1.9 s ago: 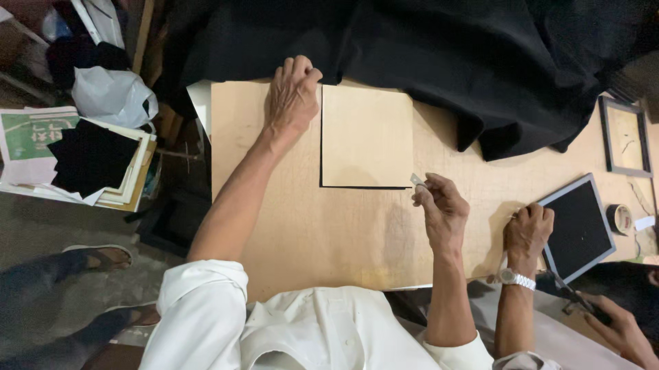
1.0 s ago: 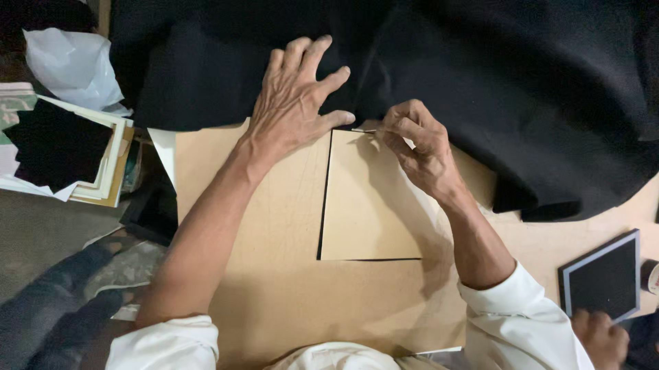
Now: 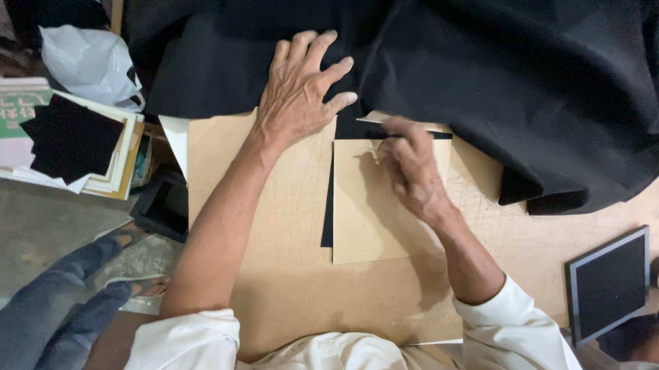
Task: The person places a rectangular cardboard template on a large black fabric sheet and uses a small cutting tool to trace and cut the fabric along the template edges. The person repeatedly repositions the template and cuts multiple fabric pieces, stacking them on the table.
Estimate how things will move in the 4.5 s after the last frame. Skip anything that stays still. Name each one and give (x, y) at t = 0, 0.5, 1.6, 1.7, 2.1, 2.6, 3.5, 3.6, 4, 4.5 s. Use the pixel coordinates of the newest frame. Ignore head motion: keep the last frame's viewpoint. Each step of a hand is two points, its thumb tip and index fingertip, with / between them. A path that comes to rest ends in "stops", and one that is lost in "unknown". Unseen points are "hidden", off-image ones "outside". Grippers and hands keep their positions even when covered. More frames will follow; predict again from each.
tan cardboard template: (391, 200) (390, 199) (390, 199) (390, 199) (390, 199) (390, 199) (387, 193) (383, 212) (343, 216) (294, 197)
small metal cutting blade: (375, 153) (346, 113) (340, 116) (341, 116) (364, 121) (443, 169) (471, 228) stops
large black fabric sheet: (432, 67) (432, 67) (432, 67) (432, 67) (432, 67) (467, 58) (501, 143) stops
cut black fabric square: hidden hidden hidden hidden (371, 134) (371, 134) (371, 134) (371, 134) (371, 134) (375, 209)
left hand: (352, 101)/(346, 62) (355, 97)/(351, 64) (354, 95)/(351, 63) (355, 95)/(350, 63) (354, 90)/(347, 63) (346, 70)/(340, 33) (342, 215)/(315, 182) (325, 209)/(314, 187) (283, 216)/(282, 198) (232, 203)/(235, 187)
right hand: (388, 150)/(382, 146) (356, 120)/(354, 110) (363, 122)/(365, 122) (364, 121)/(363, 120) (382, 122)/(375, 119) (442, 170)/(446, 173) (430, 222)/(439, 205) (433, 240)/(435, 221) (424, 221)/(433, 199) (381, 182)/(381, 170)

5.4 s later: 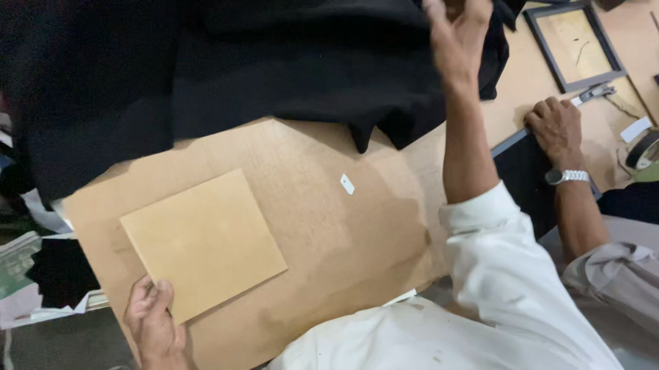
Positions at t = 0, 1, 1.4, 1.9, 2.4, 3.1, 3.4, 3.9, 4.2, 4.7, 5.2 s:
tan cardboard template: (204, 245) (245, 258) (245, 258) (245, 258) (245, 258) (245, 258) (245, 258) (245, 258) (245, 258) (249, 260) (296, 276)
large black fabric sheet: (268, 67) (212, 33) (289, 116) (306, 147) (301, 98) (301, 97) (301, 117) (299, 143) (296, 144) (301, 123) (302, 120)
left hand: (166, 284)/(163, 271) (173, 134)/(142, 95) (1, 106)/outside (170, 183)/(149, 180) (197, 80)/(202, 103) (111, 74)/(84, 75) (153, 93)/(96, 87) (210, 173)/(186, 171) (190, 176)/(177, 175) (215, 214)/(185, 204) (207, 194)/(181, 199)

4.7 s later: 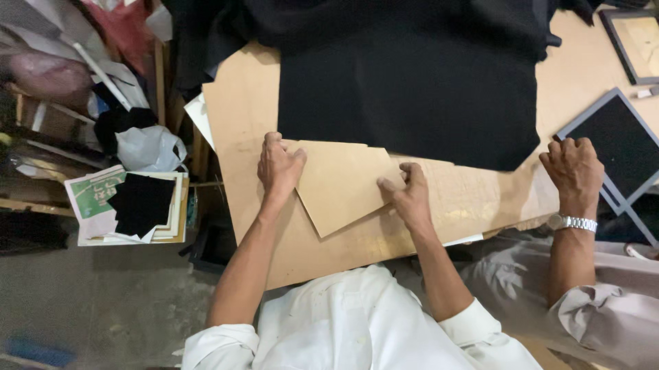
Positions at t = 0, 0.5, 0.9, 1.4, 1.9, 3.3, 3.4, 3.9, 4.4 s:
tan cardboard template: (340, 180) (393, 187) (411, 141) (390, 119) (414, 120) (331, 197) stops
large black fabric sheet: (402, 67) (400, 68) (406, 38) (403, 38) (406, 28) (399, 38) (395, 43) (392, 47) (403, 47)
left hand: (303, 147)/(278, 134) (299, 128)/(275, 129) (285, 152)/(280, 157) (299, 137)/(282, 131) (273, 45)/(259, 29) (306, 18)/outside (305, 22)/outside (291, 17)/(277, 8) (299, 194)/(280, 181)
right hand: (381, 181)/(396, 168) (454, 214)/(451, 200) (459, 182)/(462, 171) (438, 156)/(442, 145) (450, 159)/(449, 151) (533, 41)/(547, 34) (529, 30)/(553, 16) (539, 33)/(547, 37) (394, 193)/(403, 171)

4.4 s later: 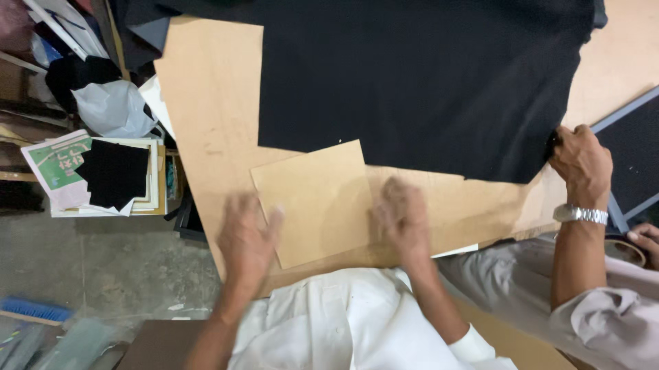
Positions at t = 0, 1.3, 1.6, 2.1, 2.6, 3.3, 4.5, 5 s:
tan cardboard template: (314, 202) (322, 82) (324, 84) (326, 85) (325, 85) (325, 84) (316, 91) (316, 91)
large black fabric sheet: (412, 72) (412, 72) (412, 72) (412, 72) (412, 72) (412, 72) (508, 28) (445, 6)
left hand: (278, 206)/(256, 189) (263, 65)/(267, 67) (271, 73)/(272, 77) (270, 74)/(269, 81) (267, 75)/(272, 78) (270, 73)/(270, 78) (479, 121)/(460, 114) outside
right hand: (386, 200)/(399, 178) (373, 112)/(380, 92) (377, 116)/(381, 96) (376, 116)/(383, 97) (374, 116)/(380, 96) (375, 117)/(380, 97) (520, 123)/(537, 113) (473, 156)/(481, 146)

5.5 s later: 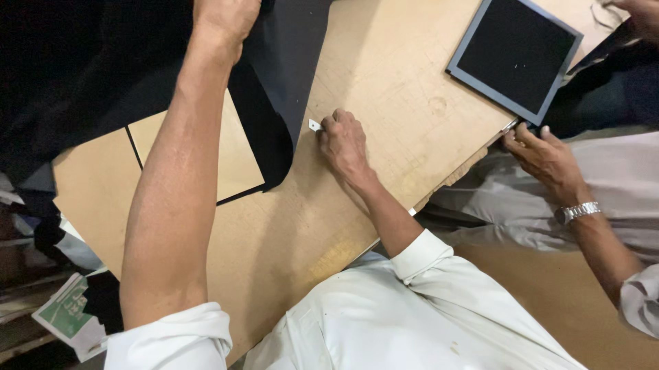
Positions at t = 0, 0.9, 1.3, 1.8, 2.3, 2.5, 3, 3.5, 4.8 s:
tan cardboard template: (211, 154) (211, 154) (211, 154) (207, 145) (201, 150) (201, 148) (199, 147) (203, 142) (206, 152)
small metal cutting blade: (315, 125) (343, 132) (272, 134) (259, 140) (261, 152) (261, 153) (258, 152) (264, 125) (134, 117)
large black fabric sheet: (191, 62) (177, 114) stops
right hand: (327, 131)/(326, 131) (347, 134)/(349, 128) (283, 130)/(279, 126) (271, 140)/(268, 139) (273, 152)/(271, 155) (271, 153)/(269, 156) (270, 153)/(268, 156) (272, 127)/(273, 130) (153, 111)/(145, 109)

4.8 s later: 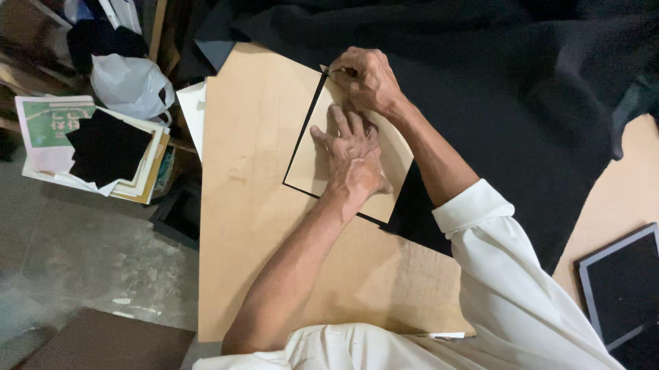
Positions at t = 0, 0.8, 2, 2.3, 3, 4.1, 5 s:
small metal cutting blade: (325, 69) (323, 74) (420, 126) (462, 111) (430, 127) (388, 224) (379, 247)
large black fabric sheet: (484, 92) (484, 92) (484, 92) (484, 92) (484, 92) (484, 92) (466, 97)
left hand: (384, 193)/(367, 120) (383, 195)/(367, 122) (384, 195)/(362, 121) (383, 196)/(379, 124) (369, 213)/(402, 136) (369, 212)/(400, 134) (372, 185)/(380, 132)
right hand: (340, 77)/(334, 67) (337, 77)/(335, 74) (439, 129)/(440, 131) (464, 121)/(461, 118) (432, 133)/(435, 129) (390, 232)/(389, 236) (439, 162)/(468, 135)

